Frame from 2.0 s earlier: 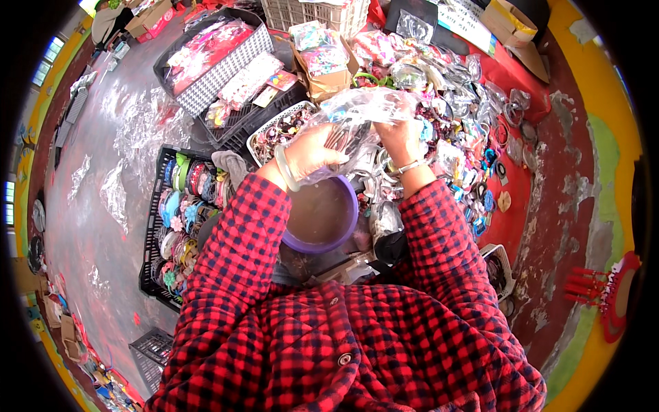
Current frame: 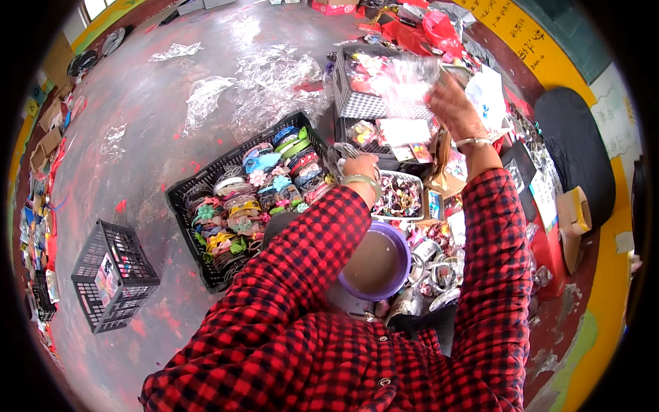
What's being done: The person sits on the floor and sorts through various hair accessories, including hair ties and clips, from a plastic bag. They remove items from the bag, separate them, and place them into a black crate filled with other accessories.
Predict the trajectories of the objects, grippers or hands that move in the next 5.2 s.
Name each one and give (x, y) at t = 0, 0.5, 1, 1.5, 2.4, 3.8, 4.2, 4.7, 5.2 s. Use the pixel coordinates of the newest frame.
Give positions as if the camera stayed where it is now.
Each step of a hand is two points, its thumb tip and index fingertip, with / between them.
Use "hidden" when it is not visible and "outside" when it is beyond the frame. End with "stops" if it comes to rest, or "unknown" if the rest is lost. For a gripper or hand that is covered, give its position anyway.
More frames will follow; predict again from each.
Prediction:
bundle of thin striped headbands: (348, 152) (421, 195) (446, 231) (464, 222) (470, 213) (449, 173) (436, 149) (382, 125) (399, 137)
gray cleaning cloth: (334, 161) (334, 161) (334, 161) (334, 161) (334, 161) (334, 161) (334, 161) (334, 161) (352, 202)
left hand: (382, 155)/(379, 156) (431, 183)/(435, 184) (457, 197)/(461, 206) (466, 210)/(469, 209) (466, 247)/(471, 242) (453, 171)/(457, 173) (445, 150)/(445, 150) (397, 122)/(397, 119) (409, 130)/(411, 131)
right hand: (446, 112)/(456, 95) (459, 217)/(457, 206) (440, 256)/(438, 246) (460, 244)/(457, 238) (476, 250)/(473, 230) (510, 285)/(505, 282) (498, 284)/(493, 283) (432, 235)/(429, 234) (349, 209)/(355, 209)

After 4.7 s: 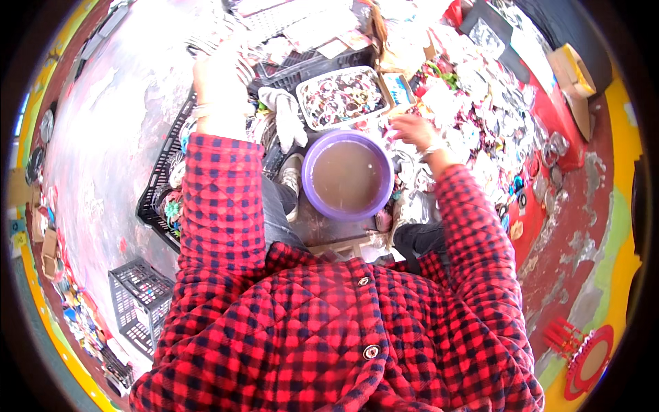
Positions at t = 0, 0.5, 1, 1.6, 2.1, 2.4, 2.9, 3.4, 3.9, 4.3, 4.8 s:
bundle of thin striped headbands: (224, 46) (248, 45) (267, 40) (332, 40) (393, 48) (414, 70) (420, 92) (429, 105) (429, 107) (412, 73) (414, 95)
gray cleaning cloth: (285, 116) (292, 124) (407, 120) (545, 199) (500, 131) (450, 143) (478, 136) (480, 139) (497, 134) (524, 127) (480, 134)
left hand: (238, 31)/(242, 28) (254, 30)/(261, 28) (278, 30)/(288, 31) (358, 46)/(360, 48) (410, 82)/(409, 85) (418, 115)/(422, 115) (426, 141)/(427, 137) (429, 151)/(424, 144) (414, 149)/(414, 143) (410, 119)/(413, 113) (423, 146)/(419, 140)
right hand: (392, 125)/(389, 124) (293, 135)/(303, 130) (442, 80)/(425, 74) (510, 134)/(509, 114) (456, 100)/(457, 95) (431, 103)/(420, 97) (473, 102)/(458, 94) (487, 101)/(468, 96) (516, 109)/(499, 95) (527, 109)/(511, 92) (473, 98)/(460, 94)

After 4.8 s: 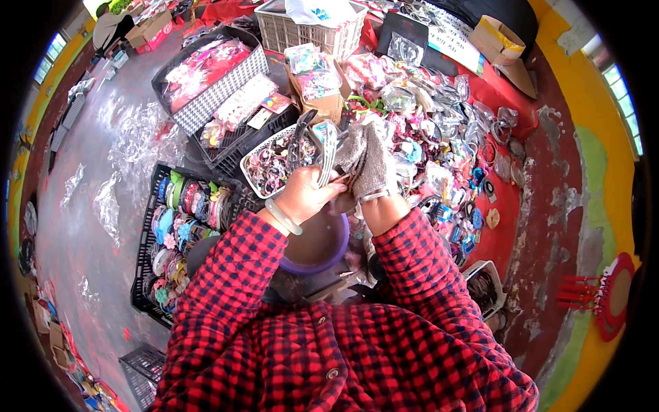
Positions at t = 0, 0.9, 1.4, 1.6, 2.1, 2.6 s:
bundle of thin striped headbands: (318, 146) (293, 143) (281, 147) (276, 147) (289, 147) (282, 152)
gray cleaning cloth: (366, 163) (324, 170) (321, 169) (320, 169) (317, 191) (312, 192)
left hand: (340, 187)/(335, 184) (296, 132)/(305, 136) (289, 136)/(299, 141) (281, 133)/(290, 139) (298, 144)/(309, 145) (293, 141)/(304, 144)
right hand: (371, 125)/(357, 128) (319, 163)/(315, 158) (310, 181)/(311, 178) (309, 194)/(314, 183) (315, 187)/(318, 177) (309, 187)/(306, 182)

